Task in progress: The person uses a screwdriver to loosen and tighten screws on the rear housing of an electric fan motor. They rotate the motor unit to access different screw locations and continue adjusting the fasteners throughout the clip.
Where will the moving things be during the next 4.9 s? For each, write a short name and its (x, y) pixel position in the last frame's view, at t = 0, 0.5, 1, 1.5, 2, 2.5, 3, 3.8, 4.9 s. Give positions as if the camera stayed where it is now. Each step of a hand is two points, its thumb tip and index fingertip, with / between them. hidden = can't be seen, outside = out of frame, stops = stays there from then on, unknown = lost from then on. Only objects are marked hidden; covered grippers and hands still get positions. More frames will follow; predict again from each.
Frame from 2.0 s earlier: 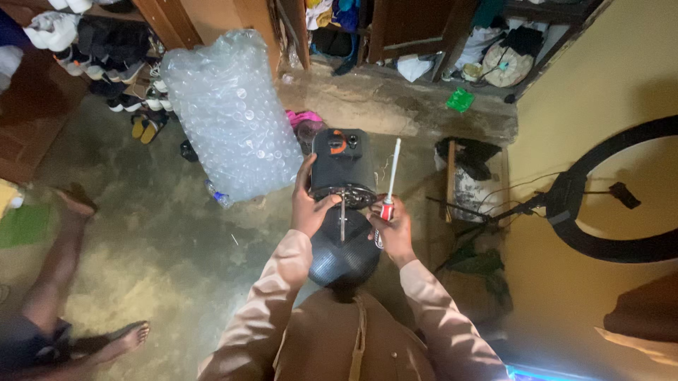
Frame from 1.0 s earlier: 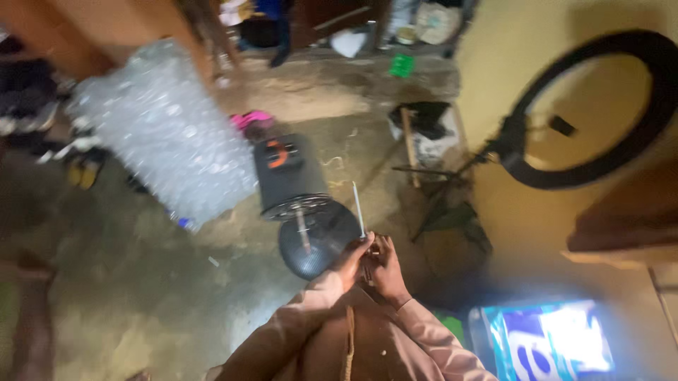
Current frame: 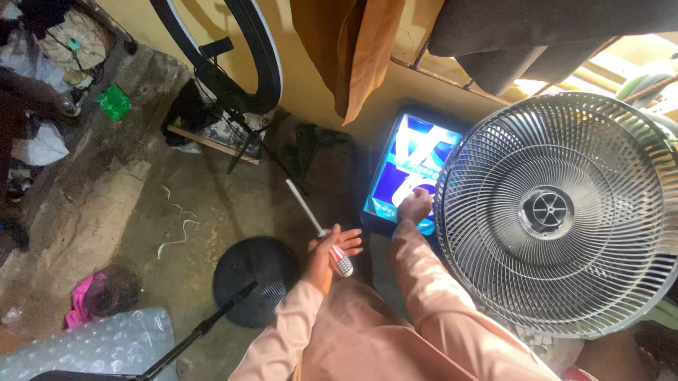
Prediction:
red and white handled screwdriver: (324, 234) (302, 265) (320, 260) (357, 270) (370, 276) (382, 272) (391, 298) (377, 290) (387, 294)
left hand: (335, 227)/(345, 233) (314, 256)/(318, 270) (330, 256)/(334, 260) (380, 270)/(375, 281) (389, 283)/(387, 283) (405, 281)/(405, 277) (364, 240)/(370, 232) (346, 248)/(350, 240) (350, 243)/(357, 240)
right hand: (416, 191)/(416, 187) (425, 202)/(429, 206) (346, 250)/(344, 248) (387, 282)/(387, 275) (396, 289)/(393, 267) (379, 312)/(375, 295) (393, 331)/(387, 311) (384, 325)/(381, 305) (398, 330)/(394, 307)

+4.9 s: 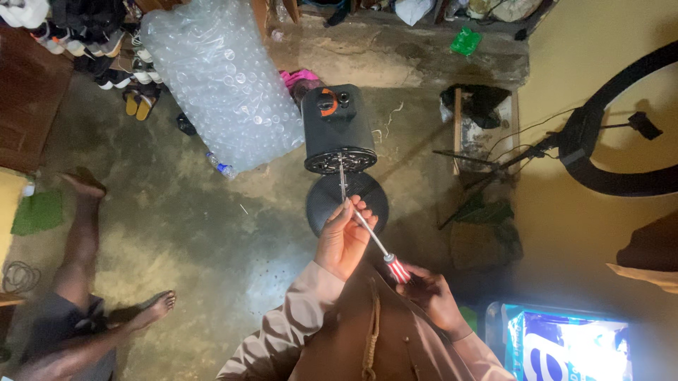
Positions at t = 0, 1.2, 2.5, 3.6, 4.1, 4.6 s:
red and white handled screwdriver: (387, 255) (388, 244) (373, 226) stops
left hand: (346, 204)/(353, 201) (345, 195)/(341, 175) (341, 164)/(354, 163) stops
right hand: (399, 287)/(394, 267) (387, 256)/(383, 254) (369, 236)/(366, 241) (369, 230)/(358, 237) (368, 232)/(358, 237) (367, 236)/(361, 239)

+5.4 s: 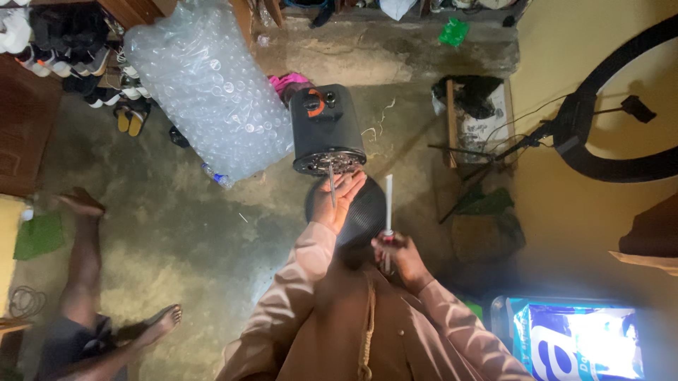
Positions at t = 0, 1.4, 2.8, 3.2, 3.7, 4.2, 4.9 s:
red and white handled screwdriver: (388, 230) (353, 167) (355, 168) (366, 170) (382, 182) (400, 230) (398, 267)
dark grey fan motor unit with orange dial: (326, 129) (295, 146) (306, 134) (317, 135) (334, 139) (331, 159) (331, 159)
left hand: (345, 178)/(348, 171) (307, 193)/(310, 207) (307, 175)/(308, 192) (322, 177)/(323, 193) (340, 183)/(345, 200) (337, 213)/(342, 199) (346, 222)/(355, 216)
right hand: (375, 242)/(378, 243) (341, 183)/(336, 184) (340, 179)/(340, 176) (351, 180)/(353, 179) (367, 186)/(363, 186) (386, 239)/(386, 239) (390, 282)/(390, 280)

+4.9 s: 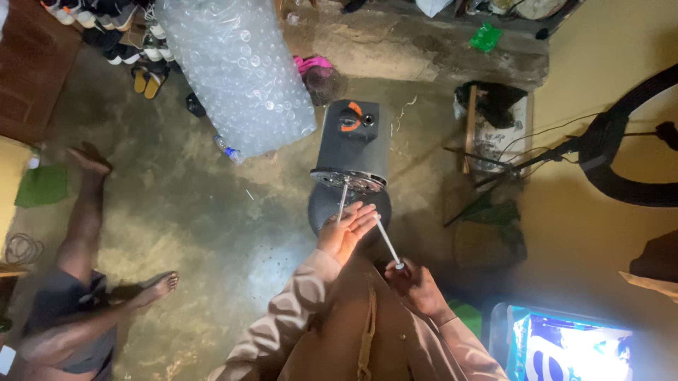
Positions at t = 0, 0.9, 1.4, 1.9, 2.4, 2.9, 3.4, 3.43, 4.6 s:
red and white handled screwdriver: (397, 261) (389, 266) (377, 261) (364, 258) (358, 259) (354, 254) (342, 253) (340, 252) hidden
dark grey fan motor unit with orange dial: (353, 145) (353, 145) (353, 145) (353, 145) (353, 145) (353, 145) (347, 142) (346, 141) (327, 134)
left hand: (351, 211)/(361, 206) (356, 213)/(362, 209) (355, 205)/(360, 203) (354, 202)/(363, 202) (358, 200)/(366, 200) (356, 198)/(362, 199) (353, 197)/(358, 198) (352, 197)/(356, 197) (344, 192)/(348, 189)
right hand: (387, 274)/(388, 273) (383, 274)/(380, 275) (373, 269)/(369, 273) (361, 264)/(355, 270) (356, 263)/(345, 280) (350, 282)/(345, 271) (379, 156)/(363, 153) (380, 157)/(362, 154) (361, 164)/(353, 147)

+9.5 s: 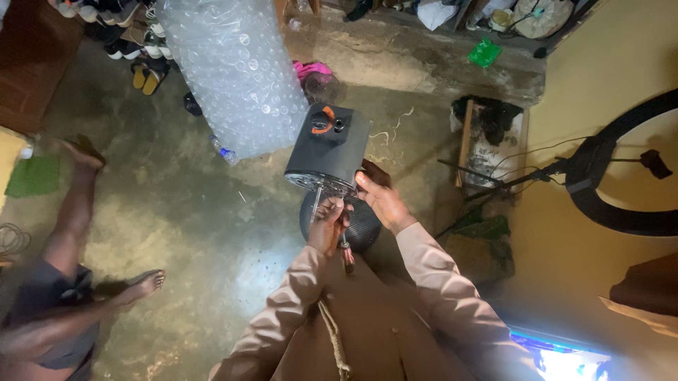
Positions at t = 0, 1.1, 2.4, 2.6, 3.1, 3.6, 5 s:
red and white handled screwdriver: (344, 241) (345, 239) (348, 238) (352, 241) (360, 251) (367, 261) (369, 258)
dark grey fan motor unit with orange dial: (328, 148) (331, 150) (344, 149) stops
left hand: (339, 201)/(342, 205) (343, 203)/(346, 206) (350, 204)/(354, 202) stops
right hand: (361, 176)/(353, 163) (362, 177)/(354, 162) (373, 214)/(375, 197) (354, 262)/(349, 231) (358, 268)/(358, 261) (367, 280)/(371, 278) (368, 279)/(372, 277)

